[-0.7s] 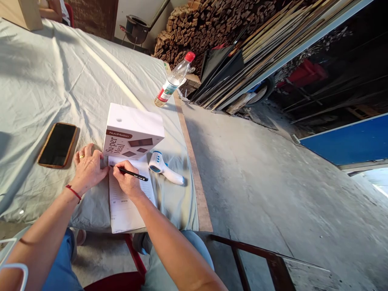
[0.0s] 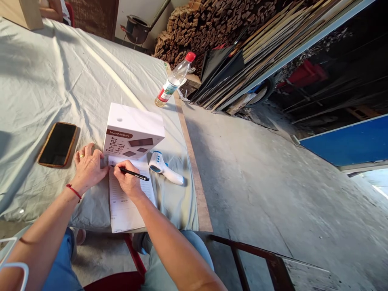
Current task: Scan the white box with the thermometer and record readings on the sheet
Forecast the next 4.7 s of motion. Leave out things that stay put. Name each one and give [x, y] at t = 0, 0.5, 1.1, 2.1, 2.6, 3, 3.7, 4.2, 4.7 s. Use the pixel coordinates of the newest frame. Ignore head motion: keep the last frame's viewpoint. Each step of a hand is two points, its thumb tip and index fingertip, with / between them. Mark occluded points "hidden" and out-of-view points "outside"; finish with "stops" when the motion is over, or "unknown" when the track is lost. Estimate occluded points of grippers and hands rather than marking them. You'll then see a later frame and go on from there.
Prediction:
white Super Meal box: [134, 132] [134, 132] [134, 132] [134, 132] hidden hidden [131, 124] [129, 122] [127, 123]
black pen: [130, 172] [131, 173] [132, 173] [131, 183] [121, 185] stops
white and blue infrared thermometer: [164, 169] [164, 169] [164, 169] [164, 169] [164, 167] [158, 161] [147, 159] stops
right hand: [116, 167]/[116, 169] [117, 167]/[118, 169] [117, 168]/[118, 170] [137, 174]/[131, 173] [157, 175]/[158, 162] [157, 171]/[155, 166] [146, 161]/[142, 172] [143, 161]/[137, 170] [146, 161]/[137, 166]

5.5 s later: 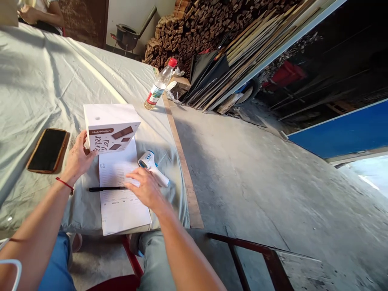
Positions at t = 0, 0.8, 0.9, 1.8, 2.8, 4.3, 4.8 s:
black pen: [111, 188] [125, 174] [122, 173] [119, 175] [120, 175] [121, 175] [115, 188]
left hand: [97, 151]/[90, 132] [101, 173]/[103, 168] [101, 173]/[102, 168] [100, 173]/[101, 167] [100, 173]/[101, 167] [101, 173]/[101, 168] [85, 162]/[83, 158]
right hand: [127, 181]/[126, 175] [110, 173]/[110, 171] [107, 172]/[108, 171] [106, 172]/[106, 173] [107, 172]/[107, 173] [110, 172]/[110, 173] [128, 184]/[122, 183]

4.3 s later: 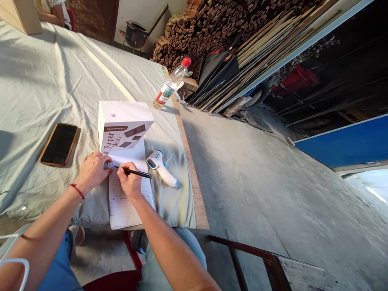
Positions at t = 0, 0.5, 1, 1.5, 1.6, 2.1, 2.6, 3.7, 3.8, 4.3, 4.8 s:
white Super Meal box: [124, 126] [124, 126] [125, 124] [129, 116] [130, 118] [133, 117] [135, 117] [128, 121] [127, 122] [129, 131] [129, 131]
black pen: [133, 171] [125, 184] [123, 177] [123, 177] [123, 177] [123, 177] [123, 177] [123, 177] [122, 179] [145, 175] [131, 172]
white and blue infrared thermometer: [161, 168] [161, 168] [160, 165] [151, 154] [148, 154] [147, 155] [146, 155] [156, 168] stops
left hand: [110, 169]/[110, 164] [95, 157]/[93, 153] [109, 147]/[104, 130] [112, 134]/[109, 131] [112, 135]/[111, 132] [119, 144]/[111, 132] [121, 144]/[109, 132] [112, 145]/[104, 129] [109, 147]/[103, 131] [105, 163]/[103, 162] [109, 170]/[112, 165]
right hand: [121, 168]/[120, 169] [137, 181]/[131, 180] [157, 172]/[159, 164] [144, 159]/[139, 165] [142, 157]/[137, 163] [143, 157]/[136, 161] [147, 155]/[132, 160] [135, 175]/[134, 169] [128, 180]/[126, 179] [127, 171]/[126, 171] [116, 169]/[117, 170]

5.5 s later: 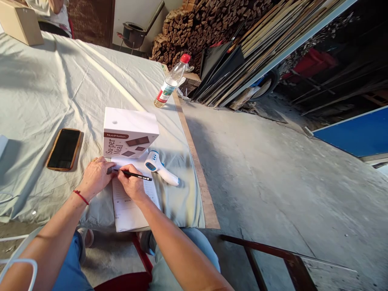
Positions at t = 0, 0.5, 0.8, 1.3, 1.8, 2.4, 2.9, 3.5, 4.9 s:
black pen: [133, 174] [132, 174] [134, 175] [136, 175] [135, 175] [138, 176] [127, 183] [130, 183] [130, 183]
white and blue infrared thermometer: [161, 168] [161, 168] [161, 168] [161, 168] [161, 168] [161, 168] [161, 168] [154, 164] [140, 164]
left hand: [111, 173]/[115, 167] [111, 172]/[115, 166] [112, 172]/[115, 166] [112, 173]/[114, 166] [112, 172]/[115, 166] [112, 173]/[115, 166] [100, 157]/[98, 150] [117, 150]/[107, 136] unknown
right hand: [118, 171]/[119, 173] [119, 171]/[119, 172] [120, 171]/[120, 172] [122, 170]/[122, 171] [121, 171]/[122, 172] [124, 170]/[124, 172] [140, 186]/[134, 184] [154, 173]/[154, 167] [137, 166]/[136, 171]

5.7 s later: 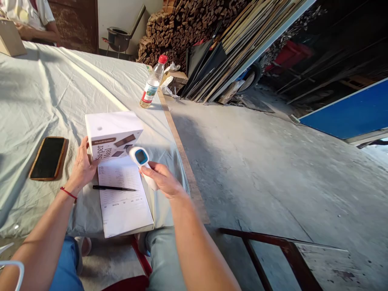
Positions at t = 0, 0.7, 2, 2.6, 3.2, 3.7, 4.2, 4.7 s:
black pen: [115, 188] [114, 188] [119, 183] [120, 184] [120, 184] [121, 184] [122, 184] [125, 187]
white and blue infrared thermometer: [143, 165] [147, 174] stops
left hand: [99, 159]/[89, 137] [96, 174]/[97, 173] [99, 180]/[102, 172] stops
right hand: [139, 169]/[139, 173] [124, 188]/[121, 188] [105, 180]/[107, 181] [106, 180]/[107, 181] [107, 180]/[107, 181] [109, 179]/[109, 180] [109, 179]/[110, 181] [113, 179]/[112, 180]

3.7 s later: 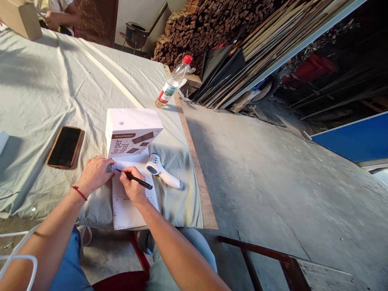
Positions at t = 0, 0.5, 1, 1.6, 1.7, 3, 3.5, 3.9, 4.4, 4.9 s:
black pen: [135, 179] [136, 179] [140, 181] [126, 182] [126, 182] [126, 182] [126, 182] [126, 182] [128, 182] [142, 178]
white and blue infrared thermometer: [162, 172] [162, 172] [162, 172] [162, 172] [163, 168] [150, 160] [154, 160] [158, 164] [161, 170] [161, 170]
left hand: [111, 172]/[113, 164] [111, 172]/[114, 165] [111, 173]/[113, 165] [116, 154]/[112, 136] [119, 152]/[114, 135] [120, 144]/[115, 136] unknown
right hand: [123, 173]/[122, 174] [123, 173]/[123, 174] [127, 173]/[126, 174] [146, 179]/[144, 171] [156, 176]/[157, 165] [147, 161]/[139, 169] [152, 162]/[141, 168] [156, 173]/[158, 167] [135, 184]/[134, 187] [127, 174]/[126, 171]

